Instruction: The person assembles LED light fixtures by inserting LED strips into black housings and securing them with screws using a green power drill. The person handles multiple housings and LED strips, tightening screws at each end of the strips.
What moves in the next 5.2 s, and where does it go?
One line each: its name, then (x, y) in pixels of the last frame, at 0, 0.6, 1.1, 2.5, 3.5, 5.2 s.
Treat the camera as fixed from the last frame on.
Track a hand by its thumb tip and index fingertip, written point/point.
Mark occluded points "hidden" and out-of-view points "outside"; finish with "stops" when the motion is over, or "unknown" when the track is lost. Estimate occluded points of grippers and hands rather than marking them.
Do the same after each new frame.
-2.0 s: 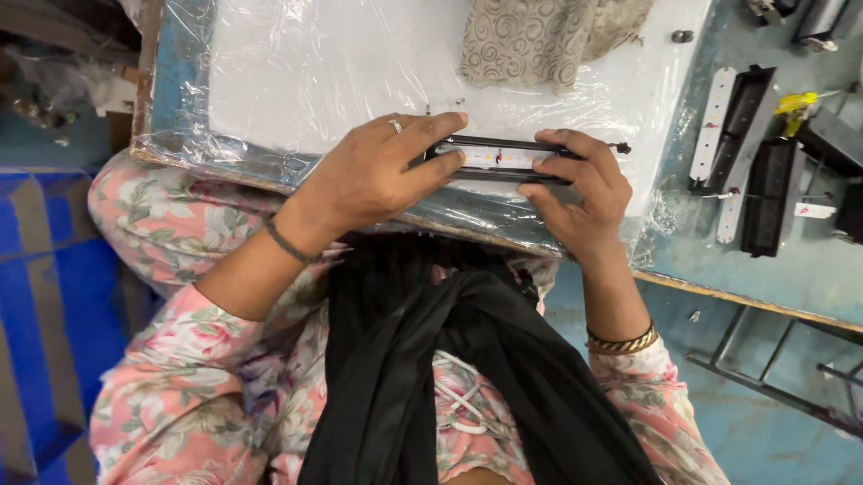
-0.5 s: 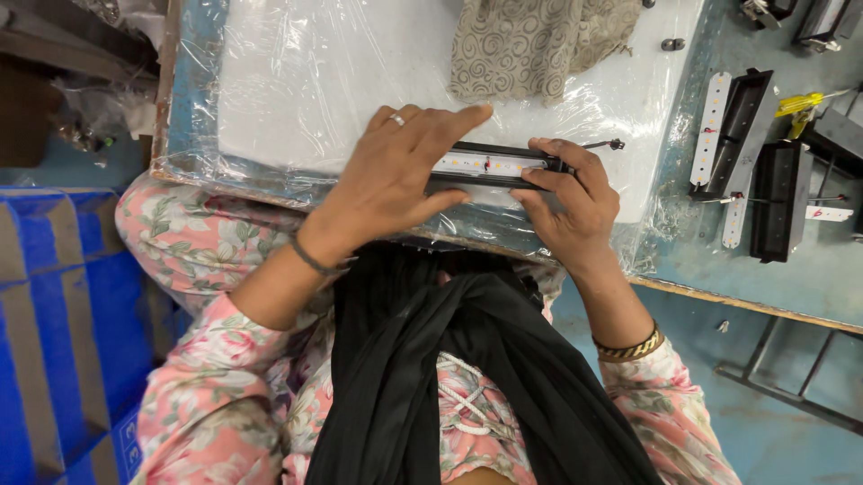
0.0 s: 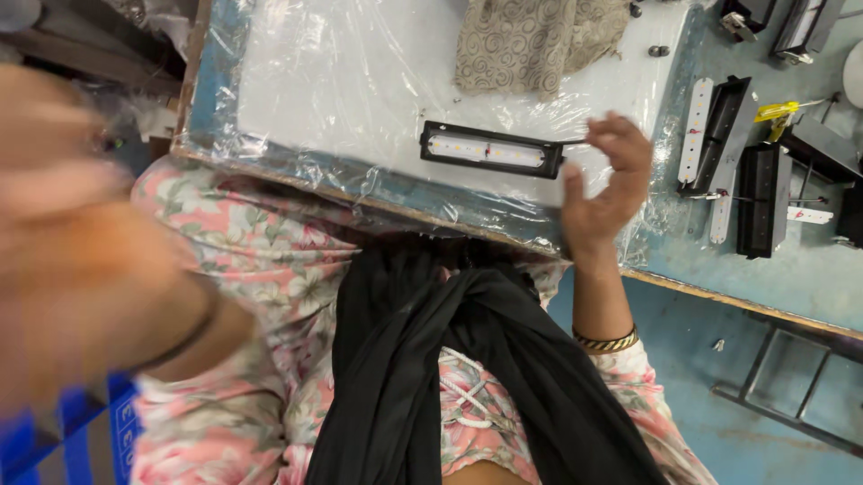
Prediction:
black housing with LED strip and cable: (489, 150) (489, 150) (489, 150) (469, 132) (479, 140) (494, 144)
beige swirl-patterned cloth: (533, 43) (533, 43) hidden (531, 69) (654, 76) (702, 75)
left hand: (266, 164)/(213, 104) (276, 191)/(237, 120) (310, 176)/(296, 52) (456, 162)/(426, 17) (456, 164)/(442, 38) (471, 176)/(465, 83)
right hand: (562, 156)/(602, 133) (574, 91)/(586, 85) unknown

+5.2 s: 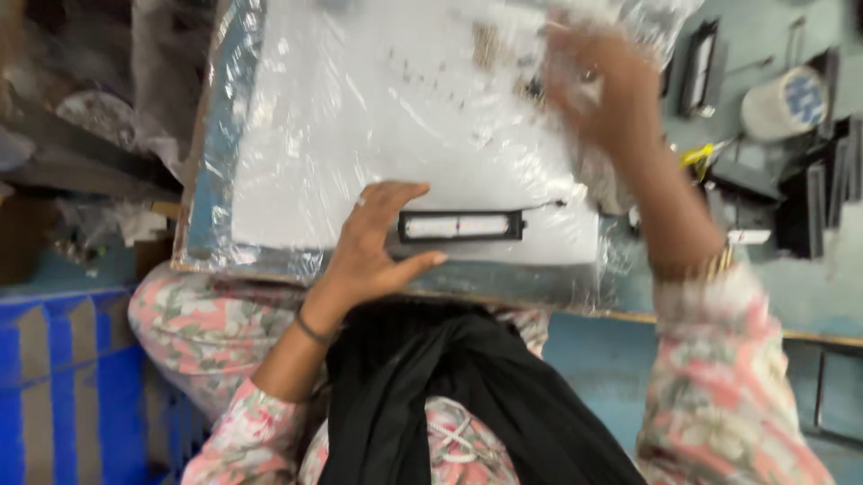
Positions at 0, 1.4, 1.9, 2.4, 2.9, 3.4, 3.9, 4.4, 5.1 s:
black housing with LED strip and cable: (460, 225) (473, 207) (475, 209) (475, 203) (473, 205) (478, 205) (483, 203) (484, 203) (484, 211)
left hand: (446, 253)/(427, 183) (447, 215)/(448, 193) (445, 213)/(446, 197) (456, 228)/(459, 191) (461, 234)/(468, 200) (462, 228)/(469, 196) (468, 211)/(492, 195) (467, 220)/(492, 200) (463, 217)/(490, 202)

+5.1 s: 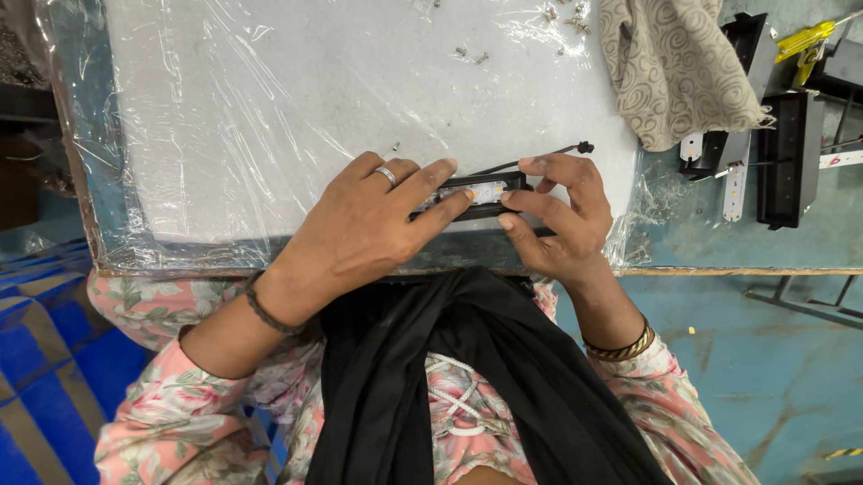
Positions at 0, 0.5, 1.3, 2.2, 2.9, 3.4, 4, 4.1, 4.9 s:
black housing with LED strip and cable: (456, 197) (456, 199) (462, 200) (440, 210) (441, 211) (484, 257) (482, 339) (479, 340) (424, 208)
clear plastic lens strip: (456, 195) (455, 198) (461, 195) (437, 209) (440, 209) (481, 258) (481, 337) (478, 336) (422, 205)
left hand: (426, 213)/(462, 191) (427, 218)/(461, 194) (447, 226)/(477, 197) (408, 262)/(407, 220) (412, 232)/(428, 197) (454, 290)/(445, 221) (469, 359)/(459, 314) (467, 360)/(455, 315) (421, 234)/(403, 185)
right hand: (497, 208)/(509, 194) (497, 209)/(505, 195) (494, 216)/(492, 196) (485, 218)/(484, 200) (487, 216)/(482, 200) (518, 232)/(550, 167) (468, 255)/(471, 242) (468, 259)/(470, 243) (486, 265)/(479, 236)

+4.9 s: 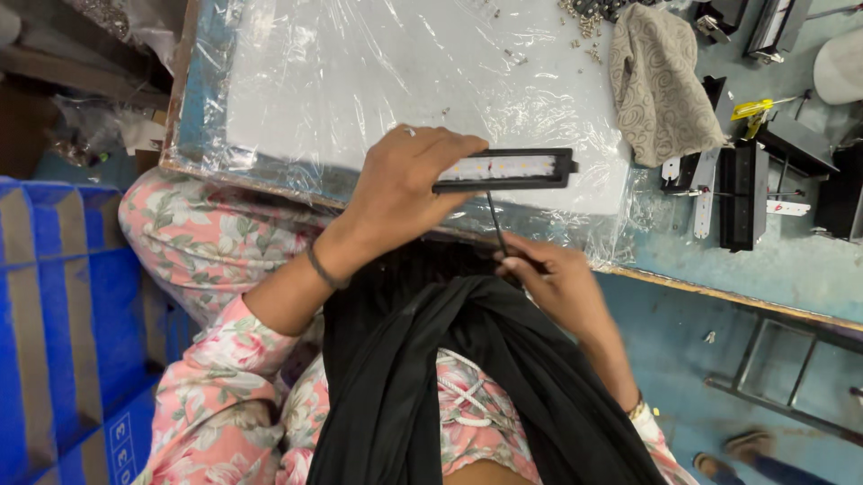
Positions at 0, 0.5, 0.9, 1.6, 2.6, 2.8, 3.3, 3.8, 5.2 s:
clear plastic lens strip: (492, 167) (498, 164) (496, 175) (504, 176) (508, 166) (508, 165) (505, 170) (506, 168) (509, 164)
left hand: (483, 195)/(483, 146) (477, 194)/(485, 140) (451, 180)/(457, 165) (472, 178)/(496, 164) (476, 174)/(503, 164) (475, 175)/(503, 164) (476, 176)/(503, 168) (478, 173)/(503, 162) (486, 169)/(510, 159)
right hand: (514, 258)/(511, 232) (522, 199)/(530, 172) (523, 205)/(526, 186) (525, 202)/(519, 185) (527, 200)/(581, 167) (526, 198)/(576, 167) (521, 195)/(546, 180) (522, 193)/(544, 176) (522, 188)/(543, 173)

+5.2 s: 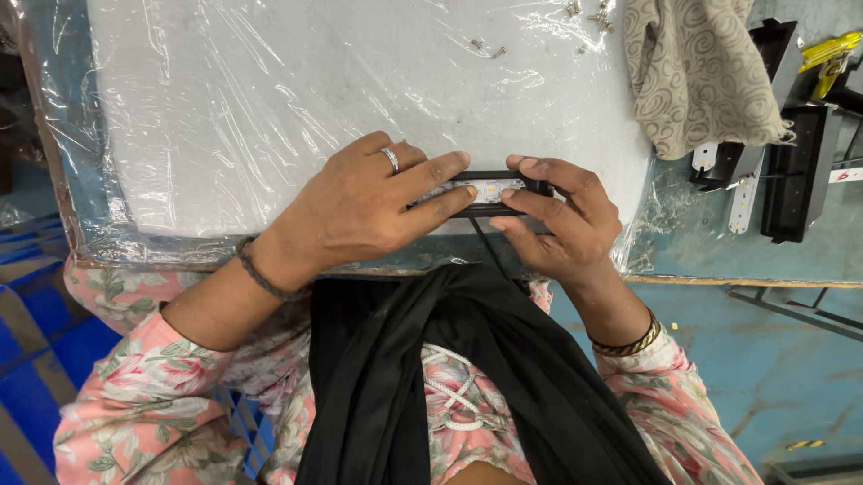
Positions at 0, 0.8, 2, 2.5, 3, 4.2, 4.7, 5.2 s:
black housing with LED strip and cable: (467, 193) (463, 194) (467, 191) (474, 186) (469, 180) (469, 168) (466, 175) (475, 154)
clear plastic lens strip: (467, 190) (466, 192) (470, 188) (477, 185) (472, 178) (479, 170) (473, 175) (480, 154)
left hand: (438, 206)/(464, 191) (448, 211)/(462, 193) (444, 205)/(462, 191) (455, 207)/(472, 195) (448, 197)/(466, 184) (447, 190)/(459, 180) (457, 223)/(473, 201) (455, 179)/(471, 163)
right hand: (486, 211)/(509, 190) (495, 222)/(566, 185) (510, 212)/(557, 165) unknown

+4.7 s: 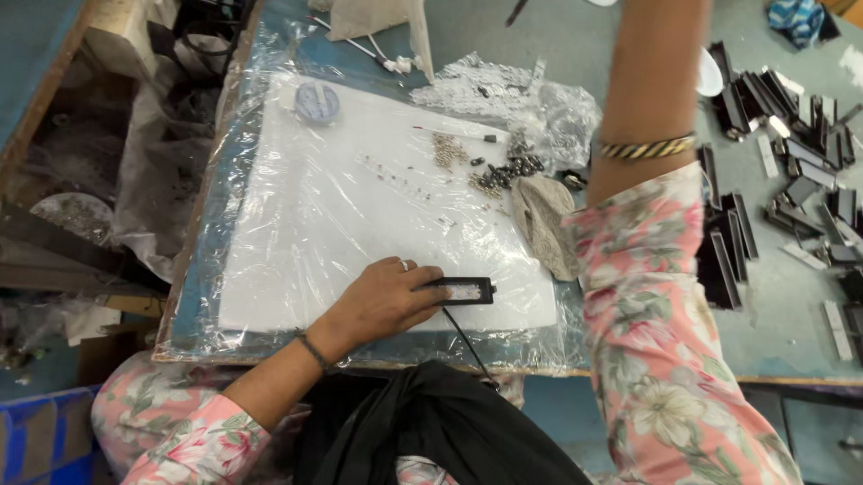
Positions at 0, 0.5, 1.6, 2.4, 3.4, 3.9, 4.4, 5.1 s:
black housing with LED strip and cable: (446, 291) (450, 288) (448, 287) (448, 292) (450, 289) (451, 288) (436, 275) (436, 275)
clear plastic lens strip: (450, 291) (454, 289) (450, 288) (450, 292) (453, 288) (453, 287) (434, 277) (434, 277)
green power drill: hidden (621, 245) (593, 256) (585, 243) (593, 255) (584, 258) (632, 223) (615, 153)
left hand: (442, 320)/(451, 303) (440, 303)/(449, 292) (442, 300)/(451, 289) (444, 304)/(450, 296) (439, 299)/(452, 289) (437, 295)/(458, 283) (447, 229)/(424, 234) (448, 206)/(442, 201)
right hand: (568, 93)/(565, 99) (768, 275)/(672, 217) (717, 305)/(595, 219) (709, 278)/(583, 210) (710, 286)/(608, 195) (694, 320)/(579, 239) (743, 218)/(677, 201) (723, 177)/(627, 132)

